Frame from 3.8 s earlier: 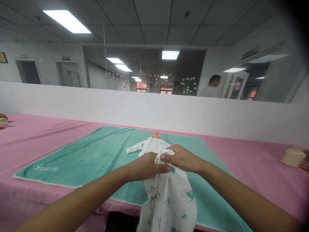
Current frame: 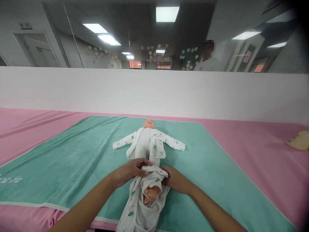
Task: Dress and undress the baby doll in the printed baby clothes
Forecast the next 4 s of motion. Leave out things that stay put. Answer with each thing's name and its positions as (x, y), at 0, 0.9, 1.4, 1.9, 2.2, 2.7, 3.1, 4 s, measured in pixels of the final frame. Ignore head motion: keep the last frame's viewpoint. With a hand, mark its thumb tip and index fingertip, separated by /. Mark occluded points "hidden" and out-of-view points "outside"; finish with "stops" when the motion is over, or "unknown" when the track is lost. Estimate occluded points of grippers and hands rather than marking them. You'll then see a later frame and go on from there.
white printed baby pants: (145, 197) (142, 197) (141, 191) (136, 186) (135, 186) (131, 184) (128, 190) (126, 186)
baby doll in printed jacket: (148, 143) (148, 143) (148, 143) (148, 143) (143, 142) (142, 142) (142, 143) (140, 143)
left hand: (149, 172)/(152, 165) (133, 179)/(129, 184) (142, 161)/(139, 168) (138, 150)/(137, 158) (135, 166)/(140, 166) (129, 154)/(136, 154) (127, 167)/(135, 168) (120, 164)/(129, 161)
right hand: (161, 183)/(161, 178) (168, 178)/(167, 174) (148, 167)/(149, 170) (146, 175)/(143, 172) (139, 161)/(137, 160) (137, 169)/(133, 160) (136, 167)/(133, 163) (124, 179)/(121, 176)

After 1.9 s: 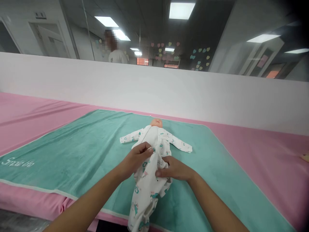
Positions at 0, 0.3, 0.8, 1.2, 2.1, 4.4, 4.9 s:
white printed baby pants: (149, 184) (147, 184) (142, 181) (140, 187) (138, 183) (140, 178) (140, 180)
left hand: (152, 148)/(149, 156) (148, 164)/(152, 165) (141, 151)/(147, 152) (140, 164)/(146, 165) (132, 160)/(139, 158) (136, 165)/(141, 165) (136, 167)/(139, 165)
right hand: (158, 174)/(155, 171) (151, 160)/(148, 157) (150, 167)/(144, 158) (147, 165)/(143, 161) (137, 176)/(133, 172) unknown

